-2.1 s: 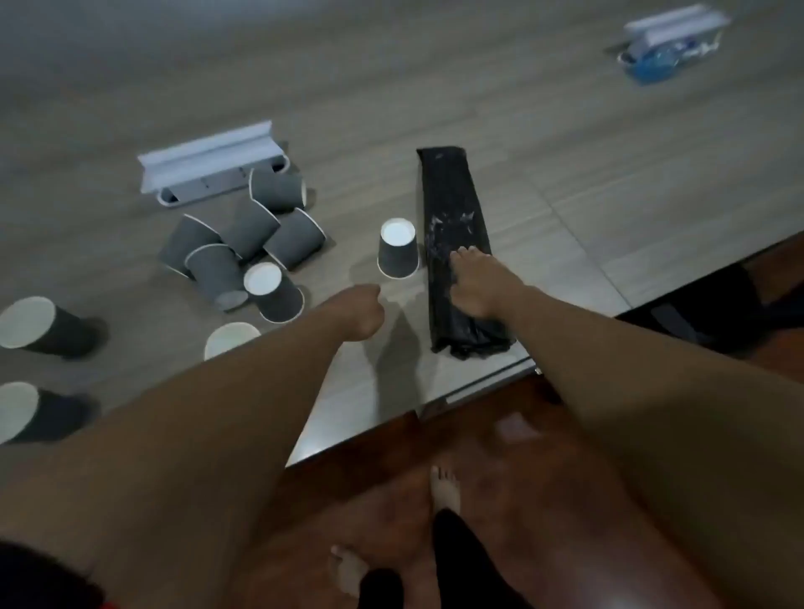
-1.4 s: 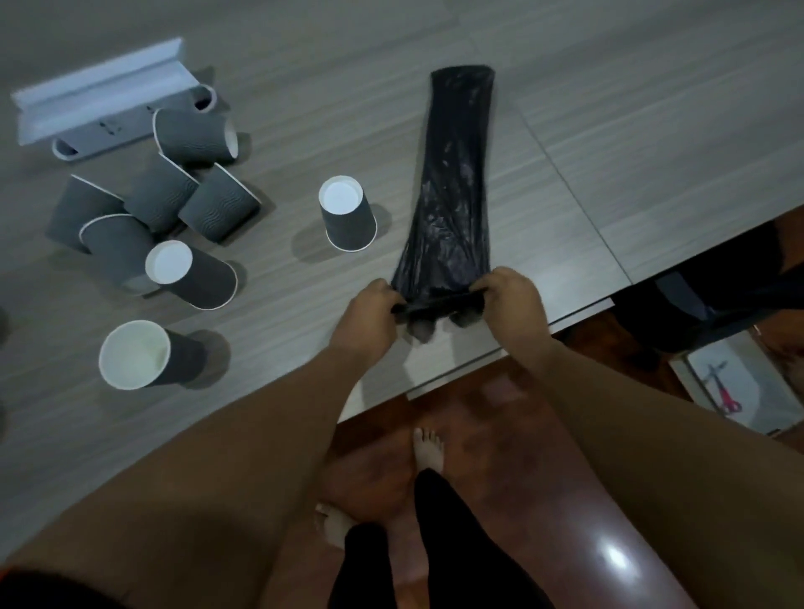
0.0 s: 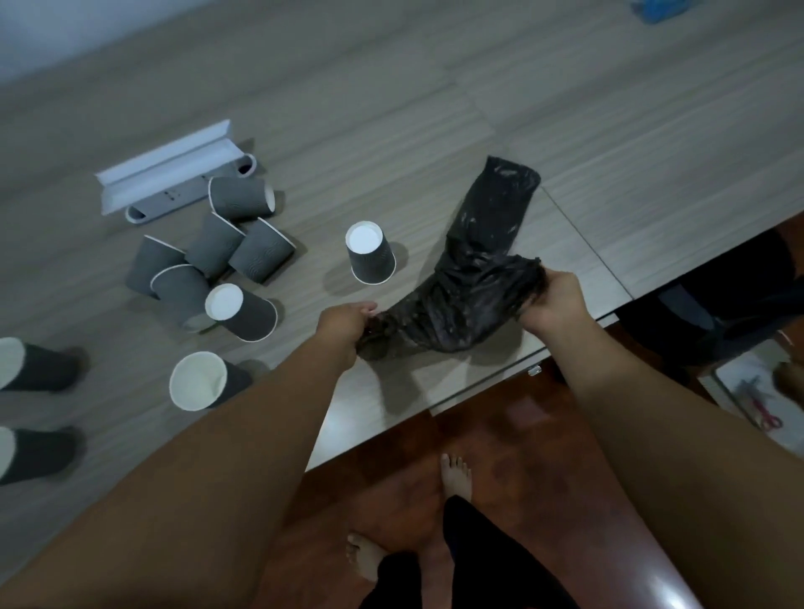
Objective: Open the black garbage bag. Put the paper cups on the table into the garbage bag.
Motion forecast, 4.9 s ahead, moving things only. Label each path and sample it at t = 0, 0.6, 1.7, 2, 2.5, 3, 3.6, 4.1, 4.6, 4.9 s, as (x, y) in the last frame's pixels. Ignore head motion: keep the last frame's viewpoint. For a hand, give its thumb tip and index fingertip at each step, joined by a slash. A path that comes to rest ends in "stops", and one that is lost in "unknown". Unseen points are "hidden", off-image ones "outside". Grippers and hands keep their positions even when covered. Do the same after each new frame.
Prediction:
black garbage bag: (467, 276) (478, 281) (455, 316) (490, 321) (469, 306) (492, 335) (393, 347) (114, 471) (84, 511) (56, 519)
left hand: (364, 314)/(376, 304) (436, 335)/(443, 339) (369, 281)/(394, 280) (381, 254)/(403, 260) (379, 270)/(399, 267) (393, 299)/(409, 318) (266, 288)/(288, 282) outside outside outside
right hand: (527, 272)/(502, 265) (516, 205)/(493, 213) (567, 274)/(517, 285) (648, 256)/(570, 263) (591, 321)/(571, 317) (620, 293)/(570, 287) (537, 296)/(512, 307) (311, 378)/(295, 387) (249, 421)/(249, 437) (224, 414)/(199, 360)

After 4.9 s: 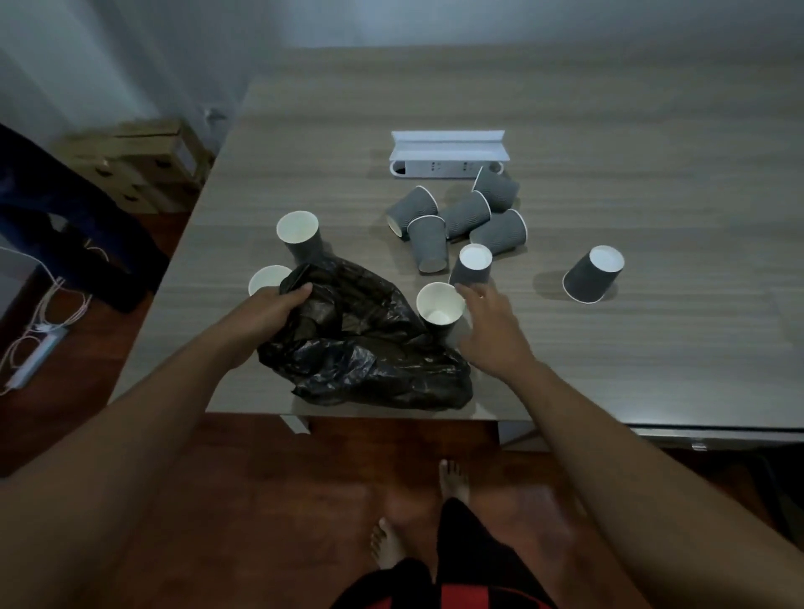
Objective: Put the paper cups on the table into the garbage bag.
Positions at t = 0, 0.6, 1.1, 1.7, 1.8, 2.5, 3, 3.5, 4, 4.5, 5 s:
black garbage bag: (362, 342) (372, 338) (397, 329) (428, 299) (431, 301) (402, 308) (393, 319) (420, 316) (440, 280) (434, 279) (416, 284)
gray paper cup: (440, 309) (452, 272) (392, 329) (442, 314) (442, 315) (440, 322) (427, 323) (446, 312) (462, 280) (460, 280) (451, 282)
gray paper cup: (471, 267) (471, 267) (471, 267) (471, 267) (471, 267) (414, 299) (373, 325) (398, 327) hidden hidden hidden
gray paper cup: (593, 274) (593, 274) (593, 274) (593, 274) (593, 274) (593, 274) (593, 274) (593, 274) (585, 280) (510, 236) (393, 292)
left hand: (315, 284)/(321, 301) (329, 276)/(334, 294) (375, 263)/(391, 277) (374, 234)/(399, 245) (376, 236)/(403, 246) (352, 242)/(371, 257) (343, 263)/(355, 272) (385, 249)/(404, 256) (380, 229)/(403, 235) (369, 223)/(381, 234) (366, 229)/(361, 244)
right hand: (460, 337)/(460, 288) (440, 285)/(468, 235) (385, 337)/(400, 332) (492, 267)/(491, 250) (475, 261)/(489, 236) (438, 272)/(435, 283) (451, 313)/(480, 293) (474, 317)/(483, 326) (584, 238)/(614, 218) (538, 206)/(538, 224) (452, 249)/(444, 238)

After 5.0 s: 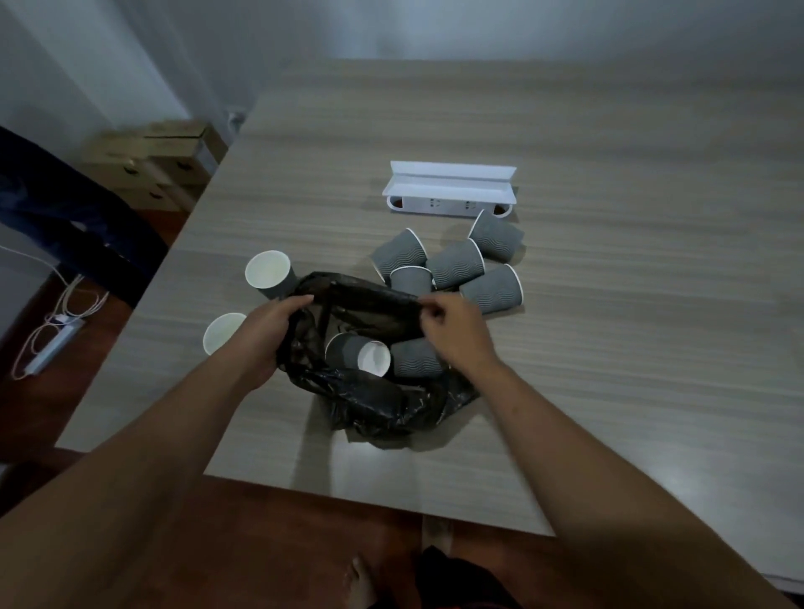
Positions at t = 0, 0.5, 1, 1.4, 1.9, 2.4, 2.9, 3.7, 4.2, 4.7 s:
black garbage bag: (377, 357) (384, 355) (358, 360) (338, 365) (343, 358) (337, 357) (339, 348) (365, 312) (356, 311) (352, 314)
gray paper cup: (417, 358) (422, 354) (419, 356) (416, 358) (397, 359) (386, 364) hidden hidden hidden hidden
gray paper cup: (358, 354) (364, 354) (348, 349) (334, 345) (351, 345) (346, 339) hidden hidden hidden hidden
gray paper cup: (492, 290) (488, 298) (343, 346) (330, 379) (334, 375) (333, 367) (331, 362) (358, 313) (354, 309) hidden
gray paper cup: (411, 280) (411, 280) (411, 280) (411, 280) (413, 285) (366, 290) (370, 330) (397, 299) (398, 290) (408, 284)
gray paper cup: (456, 264) (456, 264) (456, 264) (456, 264) (456, 264) (456, 264) (456, 264) (456, 264) (456, 253) (336, 292)
left hand: (318, 296)/(320, 304) (319, 292)/(331, 301) (300, 300)/(317, 306) (282, 309)/(294, 301) (279, 280)/(299, 281) (271, 271)/(290, 279) (283, 264)/(293, 261) (288, 246)/(294, 253) (295, 237)/(307, 251) (296, 225)/(310, 247)
right hand: (423, 318)/(418, 303) (503, 316)/(503, 282) (335, 364)/(358, 327) (337, 353)/(356, 341) (394, 301)/(422, 305) (358, 324)/(385, 285) (363, 328)/(356, 279) (470, 242)/(462, 246) (452, 271)/(469, 247) (327, 266)/(343, 291)

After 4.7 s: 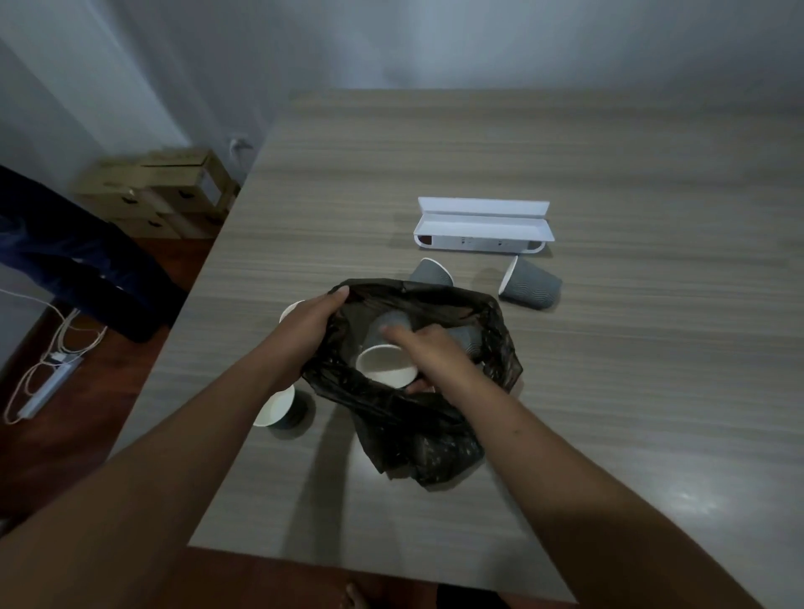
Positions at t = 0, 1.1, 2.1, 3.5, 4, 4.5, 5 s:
black garbage bag: (412, 379) (408, 380) (391, 373) (391, 400) (359, 429) (336, 442) (331, 438)
gray paper cup: (462, 339) (449, 348) (435, 335) hidden hidden hidden hidden
gray paper cup: (529, 284) (510, 282) (389, 321) (378, 348) (349, 387) (330, 392) (328, 388)
gray paper cup: (430, 272) (430, 272) (375, 267) (415, 383) (400, 393) (384, 407) (379, 407)
gray paper cup: (290, 310) (290, 310) (290, 310) (290, 310) (290, 310) (290, 310) (314, 306)
left hand: (351, 287)/(361, 306) (324, 285)/(337, 299) (326, 294)/(340, 293) (321, 306)/(340, 316) (248, 371)/(268, 388) (243, 381)/(265, 389) (240, 374)/(260, 380)
right hand: (382, 327)/(394, 349) (494, 294)/(526, 278) (388, 283)/(369, 259) (432, 331)/(434, 311) (469, 342)/(460, 342) (325, 329)/(326, 277) (300, 320)/(316, 280)

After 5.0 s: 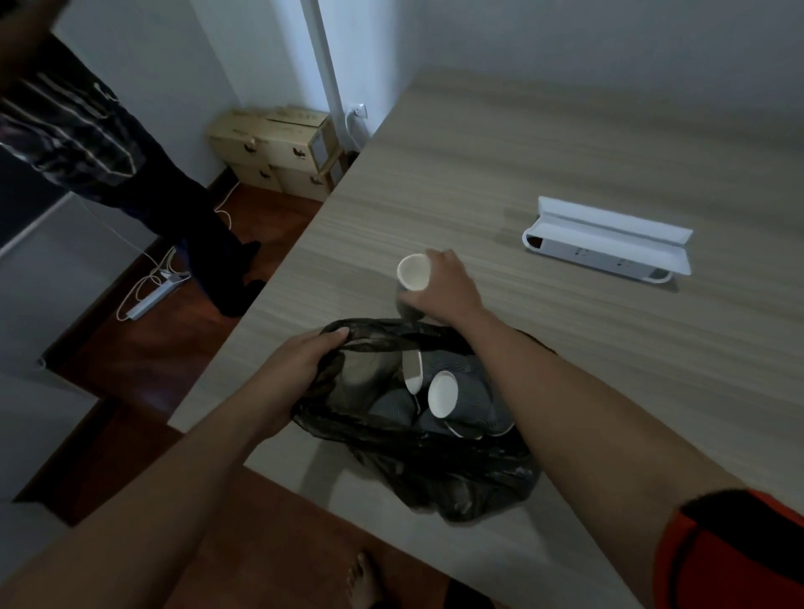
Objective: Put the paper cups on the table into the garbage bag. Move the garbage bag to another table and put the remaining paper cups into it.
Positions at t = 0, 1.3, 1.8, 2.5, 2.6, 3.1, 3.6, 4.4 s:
black garbage bag: (421, 419) (428, 455) (392, 467) (383, 460) (383, 459) (392, 439) (404, 433) (461, 377)
gray paper cup: (427, 369) hidden hidden (378, 414) (379, 412) hidden hidden hidden
gray paper cup: (467, 402) (476, 425) (435, 434) (421, 442) (423, 440) (439, 439) (445, 438) (502, 388)
gray paper cup: (362, 371) (362, 371) (362, 371) (362, 349) (379, 342) (380, 377) (380, 402) (441, 355)
left hand: (349, 332)/(365, 343) (348, 438)/(356, 436) (267, 411)/(271, 421) (285, 364)/(304, 377) (282, 356)/(298, 371) (311, 313)/(325, 326) (332, 298)/(351, 312) (375, 255)/(397, 265)
right hand: (400, 295)/(423, 258) (592, 385)/(569, 370) (535, 388)/(506, 363) (382, 355)/(392, 356) (403, 344)/(404, 349) (407, 367)/(409, 374) (482, 355)/(491, 332) (559, 307)/(548, 313)

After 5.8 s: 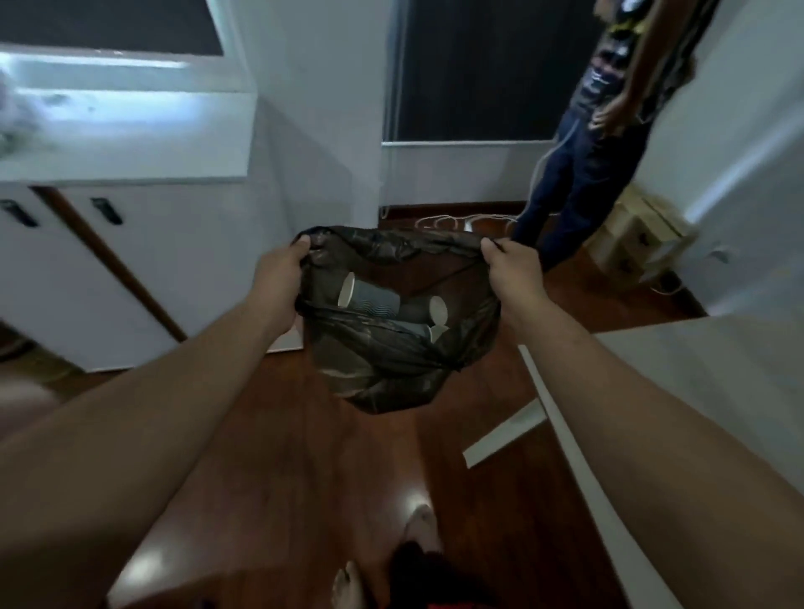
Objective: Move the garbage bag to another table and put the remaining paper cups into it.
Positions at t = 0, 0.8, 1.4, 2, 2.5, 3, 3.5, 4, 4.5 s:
black garbage bag: (397, 316) (91, 229) outside outside outside outside hidden hidden hidden
gray paper cup: (368, 296) (48, 212) outside outside outside hidden hidden hidden hidden
left hand: (310, 237)/(323, 248) outside outside outside outside unknown
right hand: (483, 239)/(475, 251) (107, 143)/(117, 161) outside outside outside unknown

